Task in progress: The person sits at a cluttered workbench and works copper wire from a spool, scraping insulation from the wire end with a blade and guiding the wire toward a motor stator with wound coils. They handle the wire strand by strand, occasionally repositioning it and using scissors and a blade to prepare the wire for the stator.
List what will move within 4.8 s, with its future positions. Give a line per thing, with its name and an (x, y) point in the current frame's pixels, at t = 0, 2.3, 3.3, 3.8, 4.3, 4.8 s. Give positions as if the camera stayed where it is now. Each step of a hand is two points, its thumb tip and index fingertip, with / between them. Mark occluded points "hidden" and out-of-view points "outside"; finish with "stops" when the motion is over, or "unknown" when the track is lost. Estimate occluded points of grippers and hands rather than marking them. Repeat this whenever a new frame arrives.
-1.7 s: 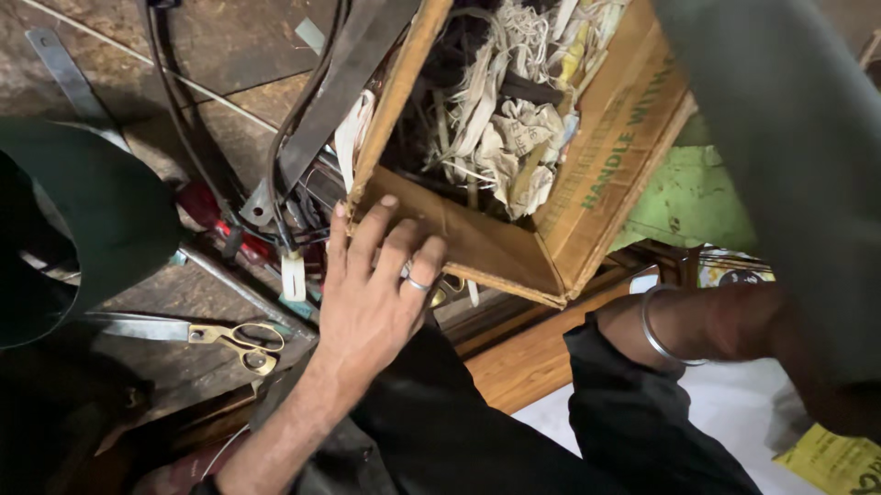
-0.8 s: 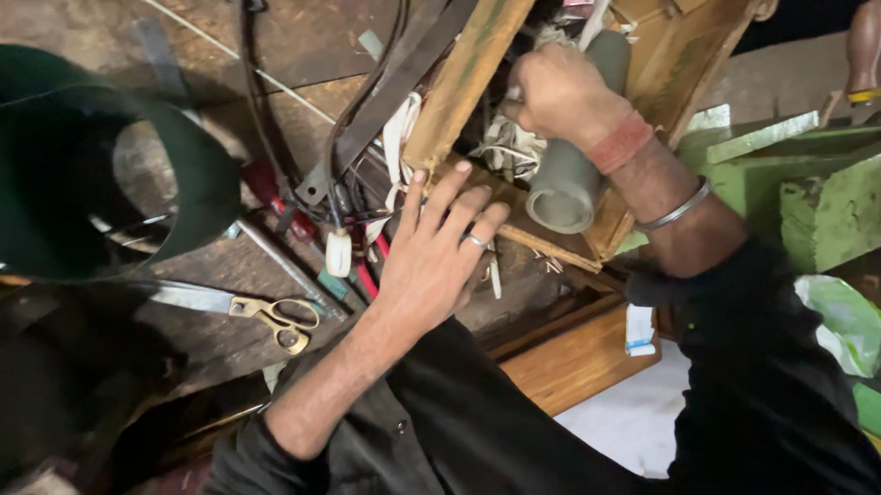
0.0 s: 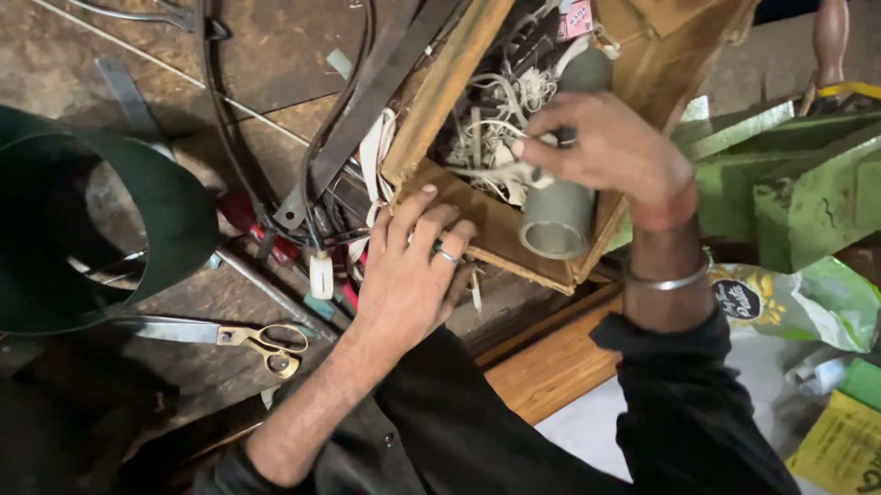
open brown cardboard box: (551, 131) (523, 104) (517, 161) stops
short light-blue insulation sleeve: hidden (630, 99) outside outside outside outside
left hand: (464, 271)/(470, 226) (467, 319)/(455, 287) outside outside outside outside
right hand: (534, 140)/(543, 128) (650, 36)/(658, 33) outside outside outside outside

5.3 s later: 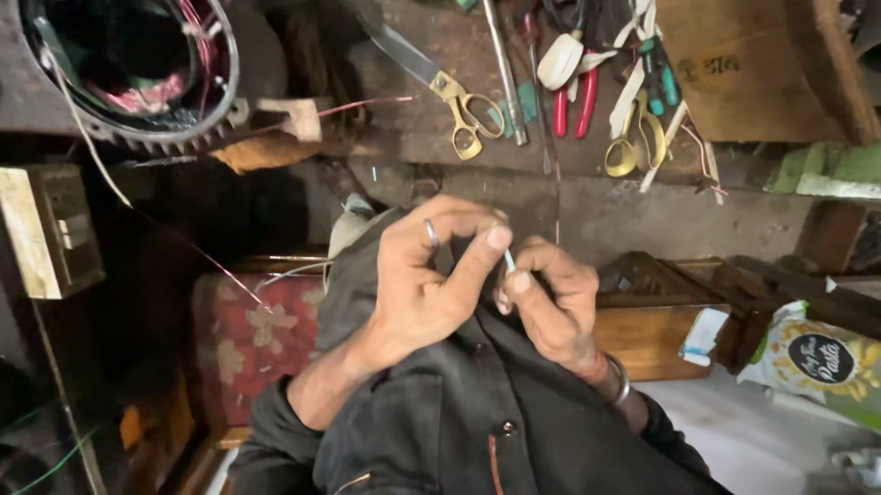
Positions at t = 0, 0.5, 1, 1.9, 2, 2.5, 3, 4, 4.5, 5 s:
short light-blue insulation sleeve: (508, 257) (499, 224) (485, 233) (454, 242) (425, 257) (324, 115) (268, 123) (253, 119) (249, 122) (244, 106)
left hand: (498, 235)/(493, 229) (500, 228)/(498, 222) (463, 194)/(466, 198) (435, 259)/(426, 257) (408, 253)/(400, 247) outside (208, 146)/(214, 144) (239, 134)/(223, 169) (240, 138)/(238, 162) (238, 140)/(245, 155)
right hand: (517, 271)/(509, 281) (510, 252)/(505, 250) (501, 260)/(489, 269) (467, 256)/(465, 243) (442, 258)/(440, 250) (336, 115)/(324, 98) (271, 117)/(267, 95) (279, 122)/(278, 107) (287, 182)/(270, 134) (274, 168)/(280, 110)

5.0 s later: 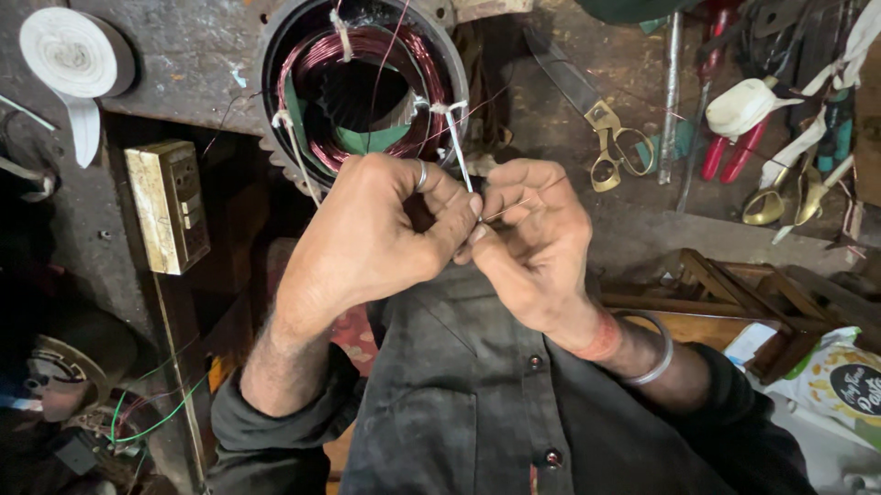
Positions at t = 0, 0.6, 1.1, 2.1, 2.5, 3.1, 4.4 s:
short light-blue insulation sleeve: (463, 165) (513, 264) (576, 326) (579, 242) (634, 245) (637, 236) (543, 244)
large scissors with brass handles: (602, 118) (602, 118) (602, 118) (612, 238) (630, 274) (628, 273) (626, 124)
left hand: (462, 209)/(460, 220) (500, 330)/(515, 307) (564, 342)/(565, 321) (565, 251)/(561, 248) (617, 257)/(609, 252) (626, 242)/(610, 238) (531, 263)/(535, 251)
right hand: (476, 228)/(497, 171) (545, 295)/(550, 243) (589, 329)/(582, 278) (590, 267)/(601, 274) (606, 314)/(621, 298) (598, 297)/(633, 301) (552, 245)/(537, 217)

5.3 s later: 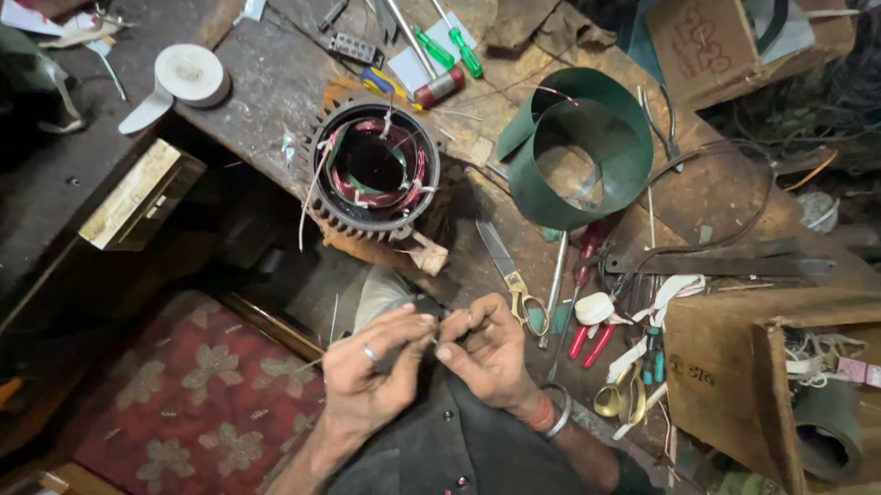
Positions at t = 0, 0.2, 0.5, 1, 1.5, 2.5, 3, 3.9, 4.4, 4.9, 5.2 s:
short light-blue insulation sleeve: (436, 340) (450, 349) (416, 345) (479, 345) (541, 306) (599, 383) (582, 389) (459, 287) (443, 276) stops
copper lead wire: hidden hidden hidden hidden (468, 297) (537, 368) (532, 365) (424, 257) (484, 304) (491, 311) (491, 308)
left hand: (419, 334)/(419, 328) (433, 339)/(436, 334) (404, 331)/(416, 331) (478, 356)/(475, 331) (456, 300)/(473, 275) (520, 370)/(520, 353) (516, 369)/(517, 350) (413, 293)/(398, 234) (431, 290)/(449, 274) (447, 297)/(470, 285) (432, 287)/(461, 279)
right hand: (446, 350)/(471, 325) (464, 362)/(492, 340) (485, 355)/(508, 338) (487, 363)/(486, 341) (557, 302)/(549, 287) (592, 396)/(602, 375) (569, 394)/(587, 380) (436, 281)/(451, 271) (499, 325)/(503, 315) (527, 354)/(543, 338) (538, 344)/(545, 326)

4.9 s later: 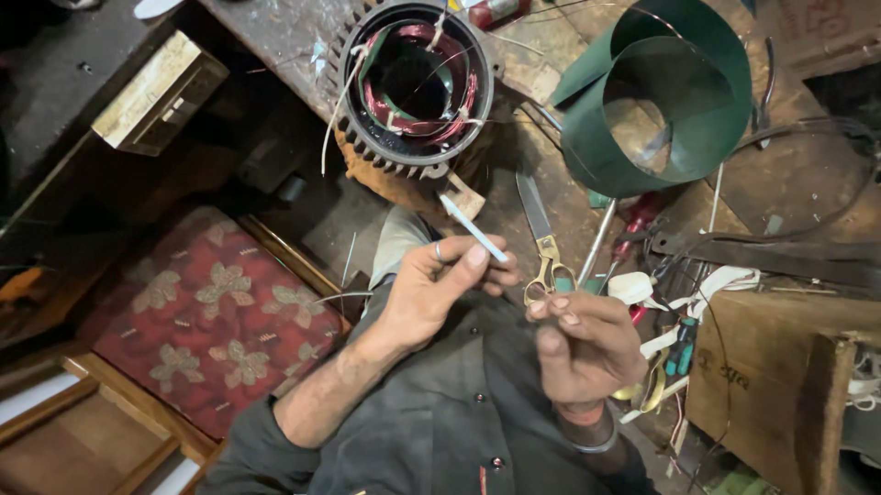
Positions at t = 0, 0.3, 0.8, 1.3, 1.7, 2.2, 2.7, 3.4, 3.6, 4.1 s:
short light-blue insulation sleeve: (474, 230) (476, 230) (463, 246) (462, 247) (458, 218) (458, 176) (459, 160) stops
copper lead wire: (519, 276) (512, 273) (473, 303) (462, 305) (458, 288) (449, 265) (449, 259) (292, 231) (314, 240) (373, 247)
left hand: (472, 253)/(500, 245) (457, 240)/(490, 236) (453, 234)/(473, 241) (450, 209)/(470, 221) (452, 169)/(470, 183) (447, 188)/(470, 192) (425, 196)/(459, 208) (279, 200)/(342, 216) (324, 228)/(380, 260) (367, 255)/(387, 264)
right hand: (553, 330)/(575, 316) (568, 322)/(580, 303) (484, 357)/(497, 351) (462, 363)/(473, 358) (455, 363)/(467, 359) (452, 363)/(461, 359) (451, 362)/(463, 360) outside outside (769, 53)/(803, 71)

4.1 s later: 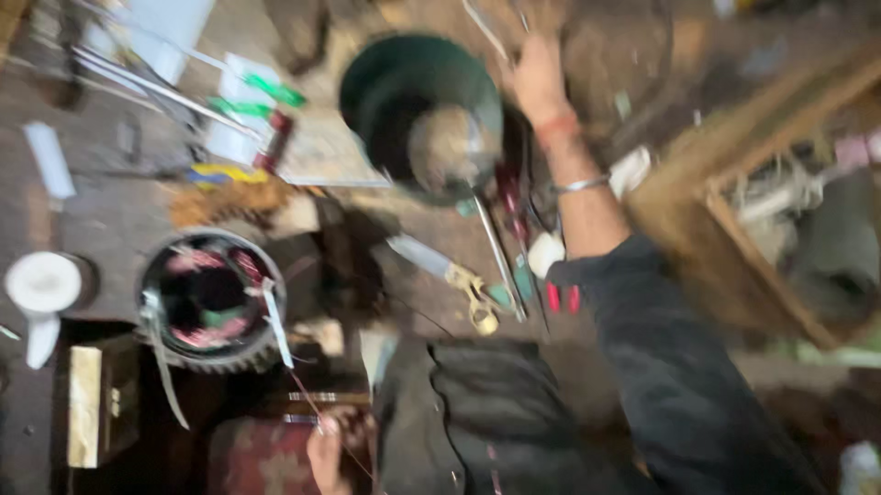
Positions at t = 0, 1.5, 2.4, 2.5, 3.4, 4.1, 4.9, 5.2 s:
grey metal cutting pliers: (507, 48) (523, 31) outside (631, 11) (528, 283) (497, 295) (483, 294) (477, 291)
left hand: (319, 404)/(343, 394) (451, 272)/(448, 258) (451, 272)/(447, 273) (446, 270)/(442, 271) (453, 270)/(451, 263) (453, 272)/(453, 260) (450, 272)/(450, 262) (448, 268)/(447, 257)
right hand: (467, 15)/(504, 4) (511, 26)/outside outside (651, 19)/outside (531, 323)/(518, 304) (514, 340)/(483, 299) (478, 303)/(472, 326) (476, 295)/(464, 321)

